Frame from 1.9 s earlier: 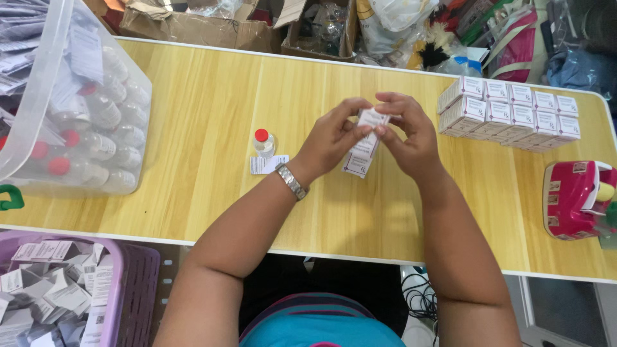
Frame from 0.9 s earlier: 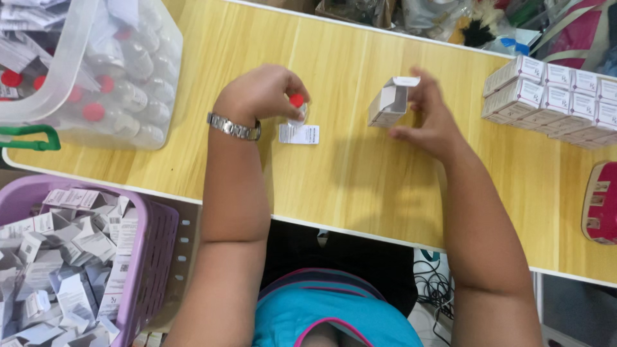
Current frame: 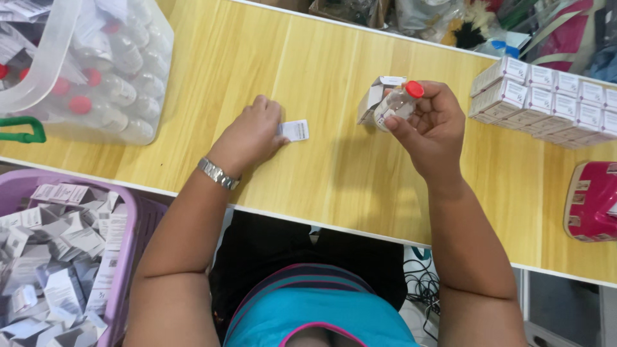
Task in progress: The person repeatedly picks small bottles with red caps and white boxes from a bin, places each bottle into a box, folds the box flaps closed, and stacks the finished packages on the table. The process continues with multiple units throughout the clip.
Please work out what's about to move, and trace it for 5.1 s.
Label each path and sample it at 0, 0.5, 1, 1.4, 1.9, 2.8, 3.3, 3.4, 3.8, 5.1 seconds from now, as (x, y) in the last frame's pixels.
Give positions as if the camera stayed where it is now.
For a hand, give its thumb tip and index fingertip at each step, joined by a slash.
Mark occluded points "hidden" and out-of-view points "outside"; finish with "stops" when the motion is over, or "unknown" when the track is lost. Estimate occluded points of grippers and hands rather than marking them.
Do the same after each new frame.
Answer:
small white medicine box: (376, 98) (376, 98) (389, 101) (401, 94) (388, 100) (381, 99) (379, 98) (379, 99) (375, 97) (379, 104)
small clear bottle with red cap: (397, 105) (411, 100) (427, 107) (372, 117) (395, 96) (389, 94) (387, 95) (387, 93) (380, 91) (379, 95)
folded paper leaflet: (293, 131) (398, 90) (408, 99) (353, 112) (385, 104) hidden hidden hidden hidden hidden
left hand: (287, 140)/(279, 119) (389, 84)/(401, 61) (383, 125)/(392, 85) (385, 125)/(381, 97) (378, 125)/(367, 98) (384, 117)/(372, 89) (381, 114)/(374, 85) (381, 113)/(376, 85) (378, 111)/(373, 82) (373, 120)/(377, 88)
right hand: (389, 118)/(408, 89) (404, 121)/(416, 86) (431, 121)/(440, 89) (371, 135)/(377, 102) (391, 107)/(396, 90) (385, 108)/(397, 79) (381, 110)/(402, 76) (379, 109)/(398, 77) (373, 107)/(392, 79) (383, 110)/(389, 88)

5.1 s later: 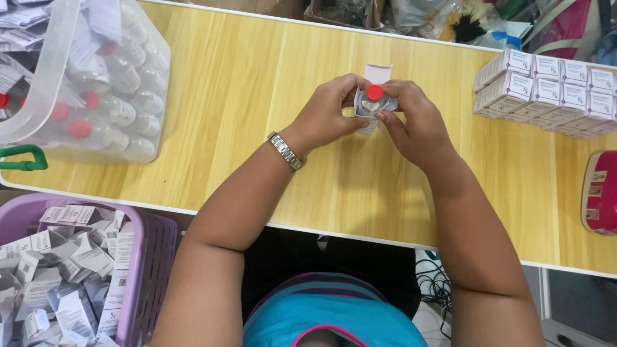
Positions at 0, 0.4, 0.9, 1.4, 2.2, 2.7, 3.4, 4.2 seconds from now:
small white medicine box: (370, 110) (371, 109) (370, 105) (371, 102) (370, 104) (369, 102) (400, 90) (472, 99)
left hand: (369, 124)/(372, 91) (371, 124)/(366, 93) (372, 121)/(359, 79) (375, 119)/(355, 79) (369, 116)/(363, 100) (369, 112)/(359, 79) (404, 98)/(409, 77) (383, 106)/(384, 92)
right hand: (378, 113)/(383, 91) (379, 117)/(385, 93) (377, 121)/(386, 93) (369, 133)/(384, 102) (374, 107)/(375, 87) (377, 103)/(371, 92) (385, 111)/(391, 96) (399, 108)/(396, 91)

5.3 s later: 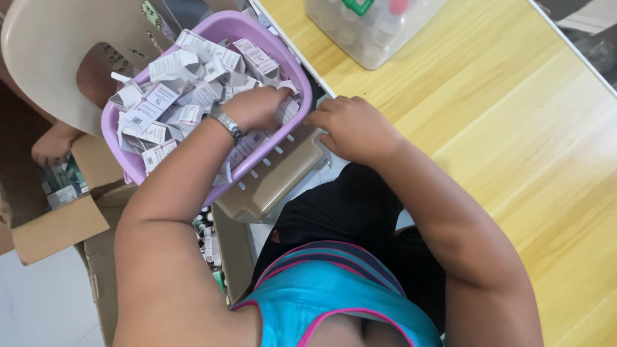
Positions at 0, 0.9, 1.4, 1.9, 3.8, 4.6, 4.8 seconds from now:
small white medicine box: (287, 104) (323, 79) (396, 96) (466, 165) (466, 165) (466, 165) (462, 161)
small clear bottle with red cap: hidden hidden hidden hidden (569, 13) (576, 163) (574, 156)
folded paper leaflet: hidden hidden hidden hidden (524, 135) (559, 138) (569, 139)
left hand: (276, 126)/(291, 93) (306, 79)/(326, 65) (386, 102)/(411, 48) outside (601, 9)/(598, 12) (578, 164)/(609, 161) (515, 175)/(577, 146)
right hand: (323, 141)/(310, 123) (365, 132)/(385, 60) (407, 113)/(410, 76) (509, 139)/(516, 129) (538, 130)/(533, 130) (547, 163)/(575, 146) (547, 163)/(582, 144)

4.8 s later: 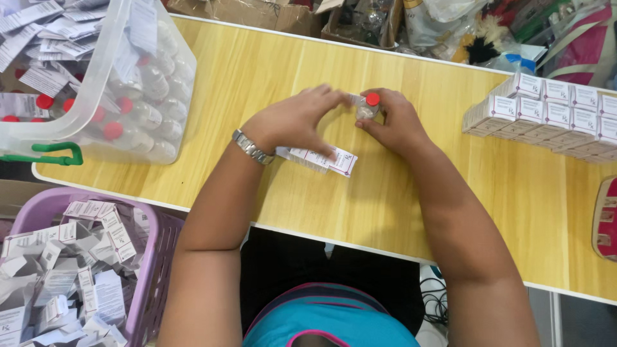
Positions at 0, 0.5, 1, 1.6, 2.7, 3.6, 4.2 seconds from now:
small white medicine box: (318, 159) (316, 90) (334, 74) (351, 98) (353, 92) (335, 82) (369, 100)
small clear bottle with red cap: (368, 108) (365, 109) (380, 105) (369, 121) (396, 132) (412, 103) (414, 106)
folded paper leaflet: (356, 100) (352, 104) (363, 104) (355, 127) hidden (386, 99) (397, 96)
left hand: (334, 157)/(351, 110) (322, 91)/(302, 45) (343, 97)/(323, 39) (348, 118)/(347, 84) (357, 117)/(358, 113) (342, 81)/(322, 69) (353, 99)/(354, 98)
right hand: (359, 125)/(366, 97) (353, 125)/(361, 101) (368, 119)/(370, 94) (365, 136)/(357, 100) (371, 120)/(382, 104) (389, 96)/(399, 76) (382, 104)/(402, 79)

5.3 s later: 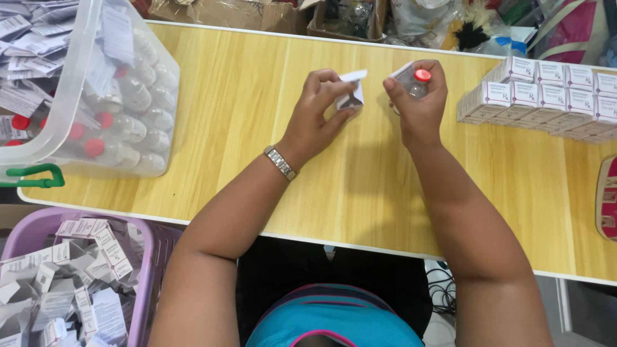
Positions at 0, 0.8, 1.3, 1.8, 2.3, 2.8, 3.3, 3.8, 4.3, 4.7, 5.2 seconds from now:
small white medicine box: (349, 93) (339, 91) (349, 123) (339, 120) (355, 95) (356, 116) (337, 110) (328, 123) (332, 111) (340, 108) (300, 95)
small clear bottle with red cap: (416, 85) (385, 115) (395, 103) (387, 116) (399, 101) (398, 97) (364, 116) (344, 137) (365, 118) (359, 121) (382, 108)
folded paper leaflet: (400, 74) (372, 107) (380, 96) (371, 111) (395, 84) (386, 89) (353, 113) (339, 129) (353, 111) (349, 113) (360, 102)
left hand: (351, 113)/(349, 91) (344, 103)/(332, 92) (355, 128)/(340, 101) (344, 104)/(342, 82) (339, 91)/(328, 92) (363, 133)/(360, 100) (341, 113)/(341, 95) (325, 127)/(319, 115) (319, 86)/(319, 73) (328, 88)/(342, 86) (354, 119)/(346, 74)
right hand: (389, 81)/(408, 74) (366, 106)/(383, 99) (366, 107)/(390, 91) (361, 115)/(381, 105) (374, 100)/(389, 87) (371, 112)/(385, 91) (337, 130)/(363, 104) (322, 135)/(341, 120) (336, 124)/(362, 108) (336, 125)/(361, 108) (370, 103)/(366, 93)

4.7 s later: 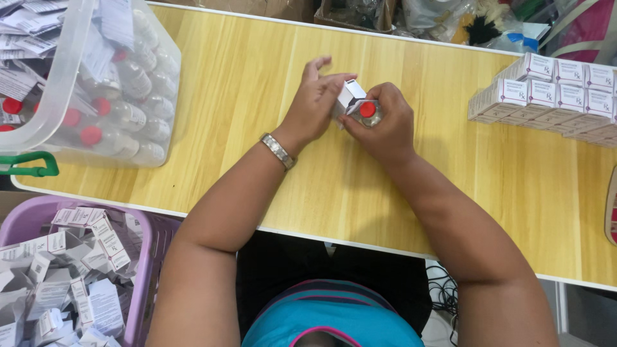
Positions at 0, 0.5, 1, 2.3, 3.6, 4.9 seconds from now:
small white medicine box: (348, 100) (309, 84) (309, 84) (309, 84) (342, 100) (358, 107)
small clear bottle with red cap: (367, 114) (393, 101) (388, 107) (381, 73) (382, 79) (380, 85)
folded paper leaflet: (357, 105) (371, 95) (386, 86) (366, 83) (375, 86) (368, 83)
left hand: (336, 79)/(351, 76) (364, 112)/(359, 63) (368, 102)/(368, 95) (366, 101)/(366, 67) (345, 124)/(343, 81) (364, 125)/(352, 89)
right hand: (343, 117)/(370, 100) (381, 96)/(376, 85) (405, 81)/(394, 50) (377, 94)/(396, 63) (396, 76)/(390, 69) (364, 92)/(387, 81)

